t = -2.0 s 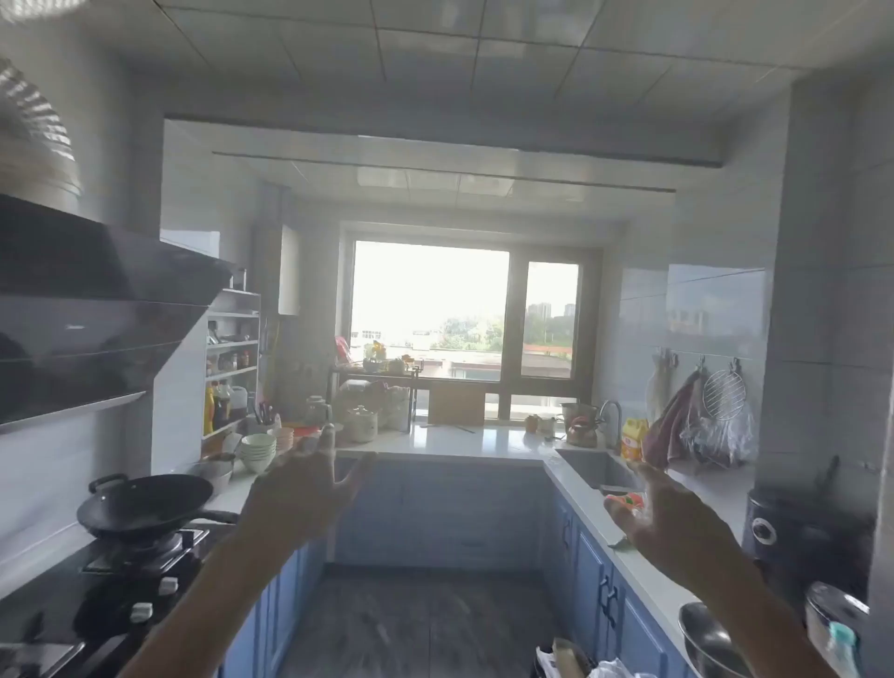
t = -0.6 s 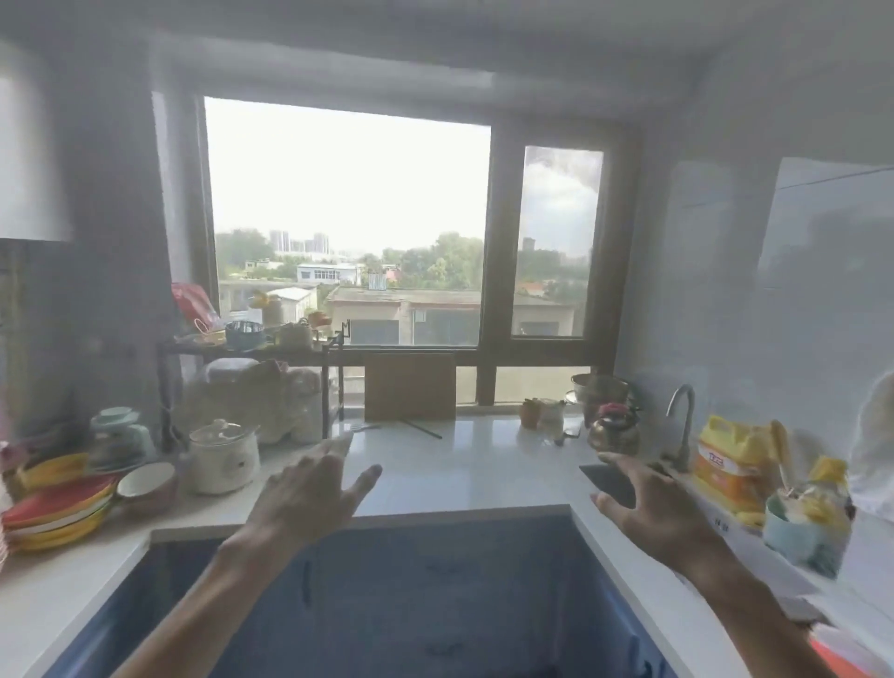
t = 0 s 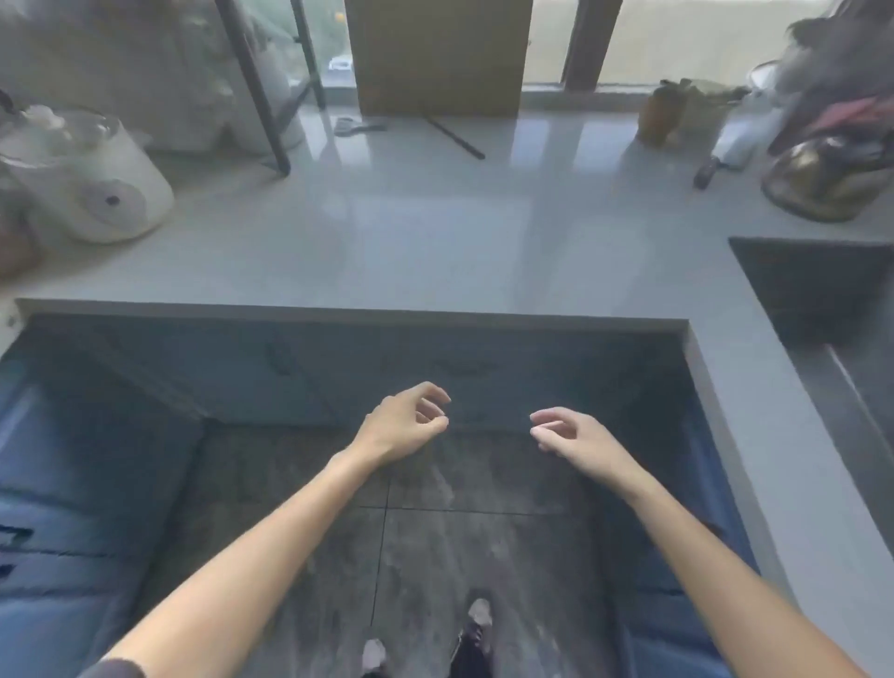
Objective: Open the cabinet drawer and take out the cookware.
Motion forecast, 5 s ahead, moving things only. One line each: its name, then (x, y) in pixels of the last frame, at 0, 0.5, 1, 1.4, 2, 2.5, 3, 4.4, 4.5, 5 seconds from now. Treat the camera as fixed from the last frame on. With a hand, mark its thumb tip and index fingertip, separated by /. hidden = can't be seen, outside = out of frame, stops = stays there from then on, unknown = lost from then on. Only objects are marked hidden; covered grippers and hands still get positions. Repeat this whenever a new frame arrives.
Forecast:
blue drawer with wire rack: (472, 363) (472, 363) (462, 364) (461, 407) (463, 488) (460, 530) (452, 526) stops
steel pot with two black handles: hidden hidden hidden (393, 343) (393, 343) (393, 343) (393, 343) (404, 373) (402, 381) (397, 440)
left hand: (448, 420)/(453, 406) (450, 387)/(452, 373) (456, 380)/(456, 380) (455, 429)/(455, 431) (454, 517)/(454, 517) (450, 563)/(453, 562) (422, 646)/(432, 616) (329, 346)/(336, 342) (329, 342)/(337, 340) (320, 391)/(327, 382)
right hand: (534, 434)/(526, 428) (464, 383)/(468, 372) (471, 378)/(468, 383) (470, 429)/(468, 433) (474, 514)/(469, 515) (472, 556)/(469, 555) (462, 597)/(454, 590) (446, 385)/(444, 380) (447, 386)/(445, 382) (458, 446)/(449, 430)

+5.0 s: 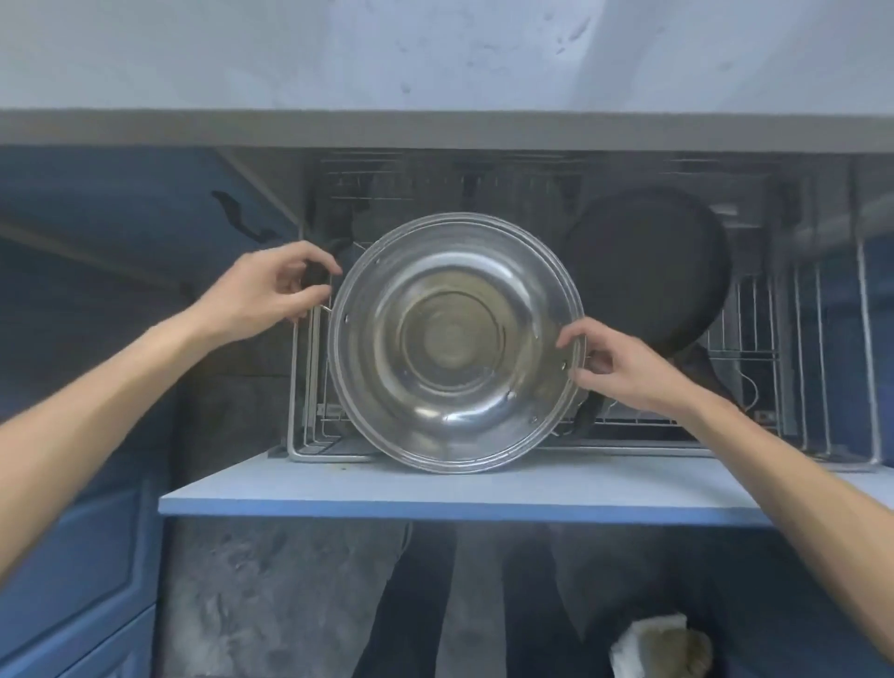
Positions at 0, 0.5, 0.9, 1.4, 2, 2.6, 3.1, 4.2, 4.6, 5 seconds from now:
steel pot with two black handles: (455, 341) (541, 291) outside outside outside stops
black frying pan: (647, 271) (647, 271) (647, 271) (647, 271) (647, 271) (632, 275) (656, 335) outside outside outside
left hand: (329, 288)/(340, 272) (217, 118)/(253, 82) outside outside (571, 253)/(584, 254) (557, 258)/(581, 243) (535, 305)/(549, 299) outside outside outside
right hand: (574, 376)/(559, 349) (890, 304)/(870, 219) outside outside (719, 380)/(725, 350) (675, 377)/(674, 346) (806, 423)/(791, 397) outside outside outside

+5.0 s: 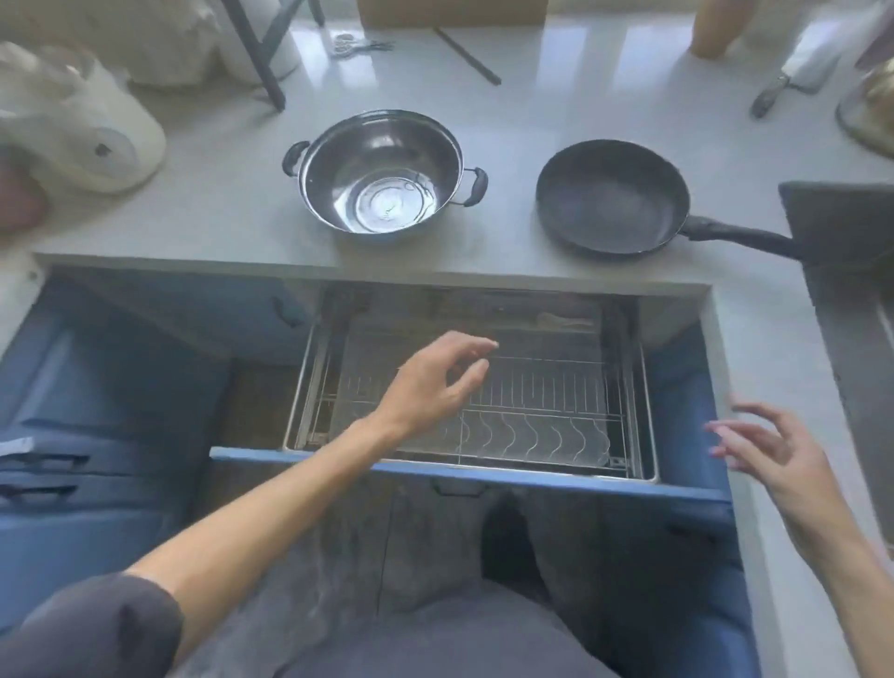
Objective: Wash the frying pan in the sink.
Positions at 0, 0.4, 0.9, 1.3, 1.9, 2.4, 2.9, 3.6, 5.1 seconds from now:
blue drawer with wire rack: (464, 475) (464, 475) (457, 460) (458, 434) (466, 368) (468, 319) (471, 320) hidden hidden
black frying pan: (612, 197) (612, 197) (612, 197) (612, 197) (612, 197) (612, 197) (612, 197) (612, 197) (874, 298)
left hand: (486, 363)/(497, 347) (423, 571)/(432, 539) (446, 494)/(441, 487) (451, 457)/(450, 455) (459, 388)/(457, 392) (458, 334)/(460, 336) (460, 325)/(458, 329) (538, 185)/(544, 177) (847, 234)/(872, 233)
right hand: (721, 434)/(729, 409) (507, 587)/(509, 570) (472, 486)/(470, 485) (473, 453)/(472, 451) (479, 387)/(477, 388) (478, 334)/(476, 338) (483, 322)/(488, 334) (727, 194)/(727, 178) outside

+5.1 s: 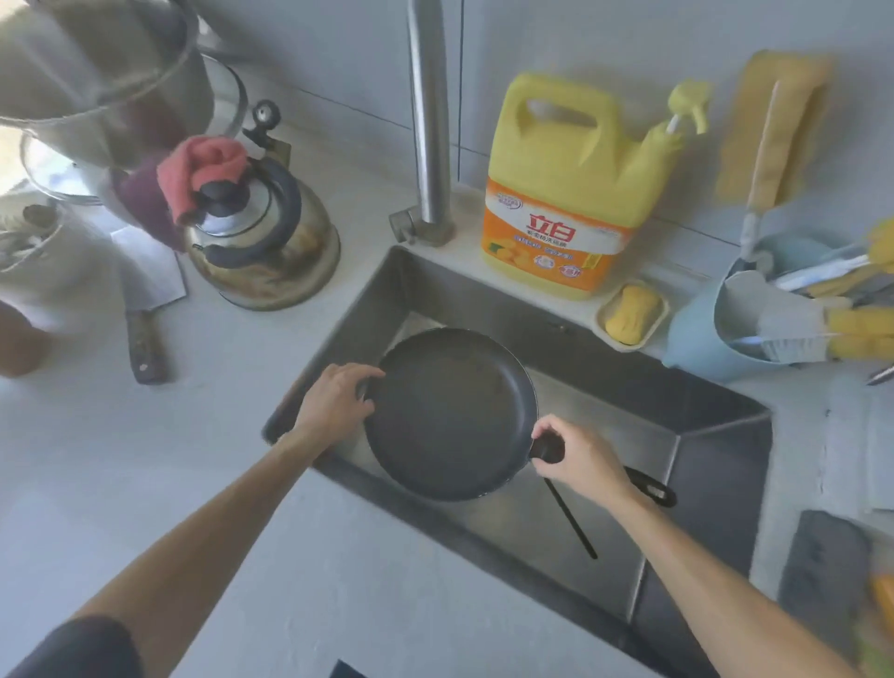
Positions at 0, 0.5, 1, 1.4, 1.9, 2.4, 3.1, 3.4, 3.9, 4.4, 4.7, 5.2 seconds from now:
black frying pan: (450, 414) (451, 413) (451, 418) (452, 418) (452, 418) (440, 413) (462, 369) (447, 375) (447, 391) (449, 370) (434, 396) (462, 374)
left hand: (369, 404)/(382, 375) (382, 402)/(391, 379) (412, 342)/(403, 318) (408, 227)/(410, 234) (397, 324)/(397, 304) (380, 379)/(396, 366) (384, 401)/(396, 368) (364, 369)/(387, 337) (367, 406)/(382, 383) (361, 370)/(383, 345) (364, 350)/(380, 339) (377, 400)/(399, 379)
right hand: (535, 466)/(538, 445) (515, 449)/(517, 429) (517, 450)/(516, 430) (517, 450)/(518, 430) (512, 456)/(514, 427) (499, 466)/(504, 436) (537, 399)/(534, 366) (512, 445)/(512, 411) (524, 411)/(509, 381) (522, 434)/(514, 408) (509, 450)/(496, 423) (547, 405)/(534, 381)

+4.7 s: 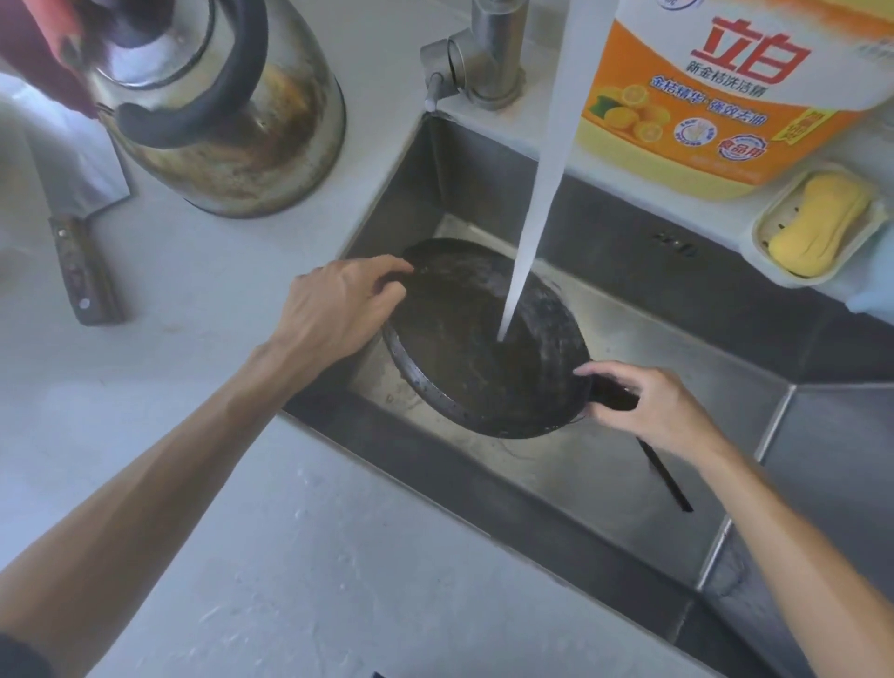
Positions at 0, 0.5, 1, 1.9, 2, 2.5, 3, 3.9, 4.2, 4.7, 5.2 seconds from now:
black frying pan: (485, 338) (523, 308) (500, 313) (517, 295) (512, 307) (516, 333) (531, 318) (525, 331) (497, 326) (530, 327) (509, 353)
left hand: (389, 279)/(411, 261) (409, 344)/(438, 315) (404, 273)/(435, 248) (394, 318)/(421, 298) (400, 302)/(425, 281) (407, 347)/(403, 300) (423, 317)/(422, 293) (419, 306)/(434, 278) (407, 265)/(420, 285) (446, 268)/(460, 233) (410, 326)/(423, 288)
right hand: (586, 414)/(572, 380) (649, 360)/(636, 327) (577, 412)/(569, 371) (615, 380)/(608, 345) (593, 398)/(583, 360) (624, 394)/(624, 323) (630, 372)/(651, 336) (637, 388)/(637, 308) (596, 385)/(598, 309) (593, 436)/(637, 373) (636, 400)/(620, 318)

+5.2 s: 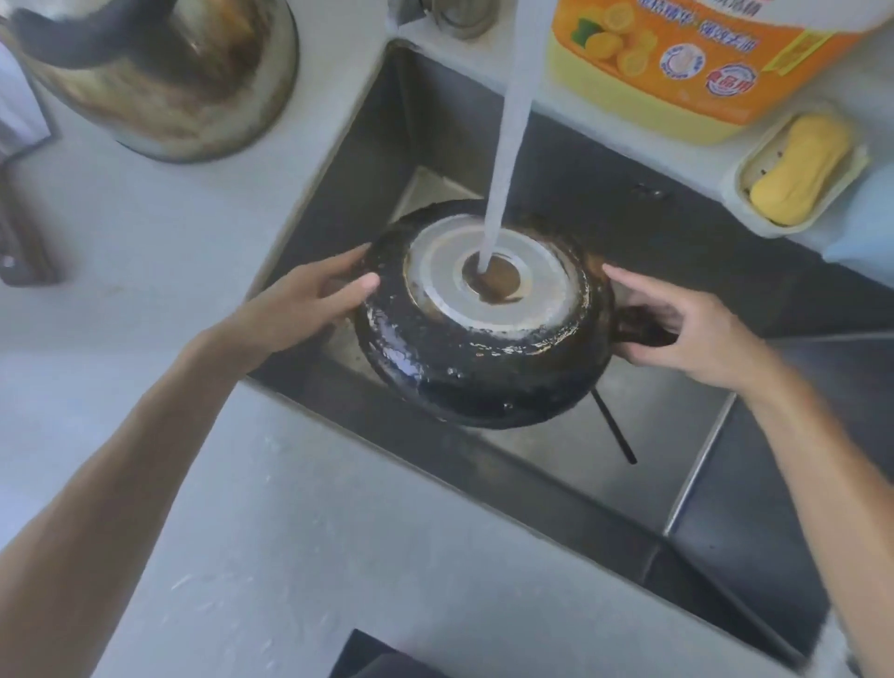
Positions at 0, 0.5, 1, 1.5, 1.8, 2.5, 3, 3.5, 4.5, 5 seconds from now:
black frying pan: (485, 310) (495, 271) (496, 312) (501, 276) (512, 306) (519, 275) (475, 298) (503, 286) (473, 313) (472, 318)
left hand: (378, 281)/(392, 242) (397, 203)/(411, 165) (383, 269)/(408, 277) (393, 210)/(406, 177) (390, 286)/(410, 260) (405, 212)/(423, 182) (360, 247)/(385, 248) (409, 258)/(419, 251) (388, 302)/(393, 274) (395, 74)/outside
right hand: (612, 357)/(598, 272) (548, 402)/(602, 346) (627, 353)/(615, 247) (556, 402)/(614, 314) (640, 349)/(645, 291) (577, 396)/(594, 353) (599, 342)/(589, 272) (593, 380)/(580, 366) (559, 367)/(564, 330) (560, 362)/(562, 328)

